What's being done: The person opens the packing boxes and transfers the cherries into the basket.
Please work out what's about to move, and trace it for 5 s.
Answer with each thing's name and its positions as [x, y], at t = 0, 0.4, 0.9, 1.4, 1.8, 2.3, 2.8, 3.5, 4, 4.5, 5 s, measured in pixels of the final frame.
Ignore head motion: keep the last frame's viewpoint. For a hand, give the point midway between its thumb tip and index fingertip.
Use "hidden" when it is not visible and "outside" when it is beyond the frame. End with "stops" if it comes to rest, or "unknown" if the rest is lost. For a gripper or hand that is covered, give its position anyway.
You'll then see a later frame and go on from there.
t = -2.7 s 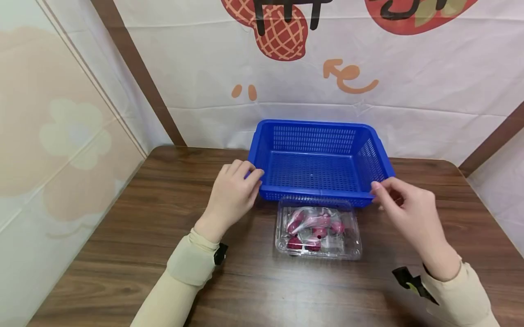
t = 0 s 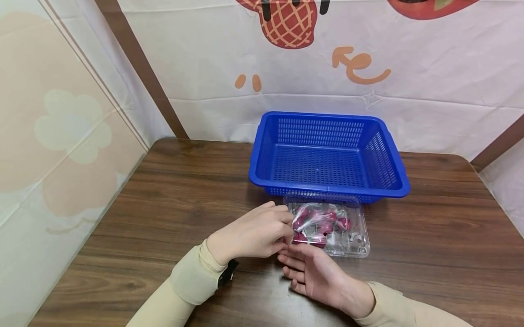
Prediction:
right hand: [274, 248] [274, 249] [275, 251] [277, 250] [276, 251] [276, 251] [277, 251] [277, 252] [276, 251] [277, 257] [291, 261]

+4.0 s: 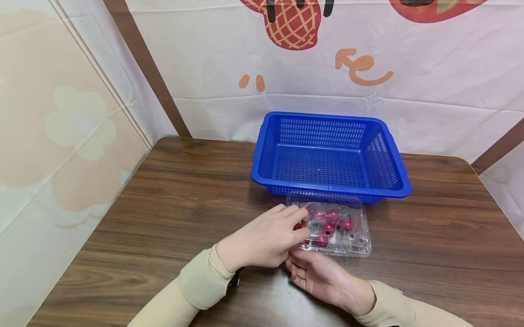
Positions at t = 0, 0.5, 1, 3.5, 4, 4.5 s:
left hand: [283, 239] [290, 239] [309, 242] [364, 249] [360, 242] [361, 242]
right hand: [278, 249] [279, 255] [293, 259] unknown

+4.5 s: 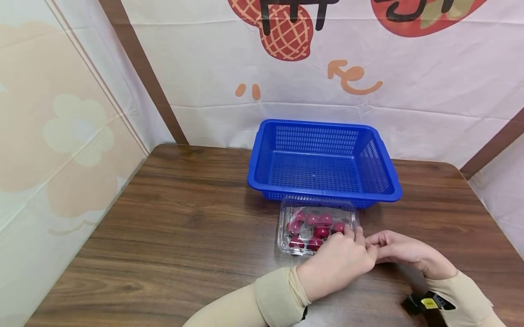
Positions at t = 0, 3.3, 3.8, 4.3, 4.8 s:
left hand: [354, 245] [352, 252] [358, 247] [358, 246] [334, 238]

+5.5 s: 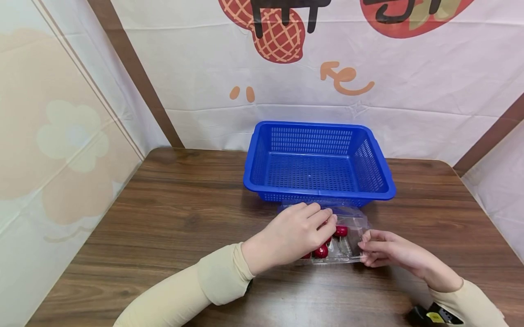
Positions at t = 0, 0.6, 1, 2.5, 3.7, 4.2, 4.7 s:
clear plastic clamshell box: [324, 234] [325, 236] [324, 238] [324, 249] [310, 251] [305, 253] [301, 253]
red cherry: [321, 252] [322, 255] [324, 257] [340, 273] [345, 271] stops
left hand: [319, 220] [315, 211] [311, 206] [299, 205] [262, 209] [246, 215] [235, 223]
right hand: [350, 246] [351, 245] [355, 246] [362, 246] [351, 235] [350, 232] [344, 228]

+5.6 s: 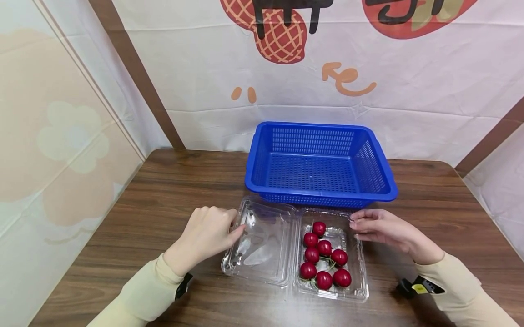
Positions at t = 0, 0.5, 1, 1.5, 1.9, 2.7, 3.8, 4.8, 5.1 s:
red cherry: [339, 258] [337, 251] [337, 245] stops
left hand: [224, 228] [225, 227] [228, 226] [229, 229] [231, 232] [234, 232] [282, 229] stops
right hand: [341, 223] [341, 221] [343, 220] [342, 220] [342, 220] [342, 220] [354, 222] [329, 235] [324, 239]

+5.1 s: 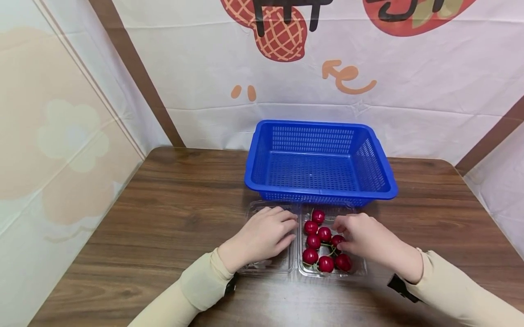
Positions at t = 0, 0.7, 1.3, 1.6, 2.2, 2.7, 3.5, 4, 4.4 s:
red cherry: [337, 243] [337, 242] [336, 241] [335, 240] [334, 240] [334, 240] [336, 237] [345, 224] [350, 215]
right hand: [324, 238] [326, 238] [325, 239] [323, 241] [322, 243] [323, 242] [324, 237] [330, 225] [335, 215]

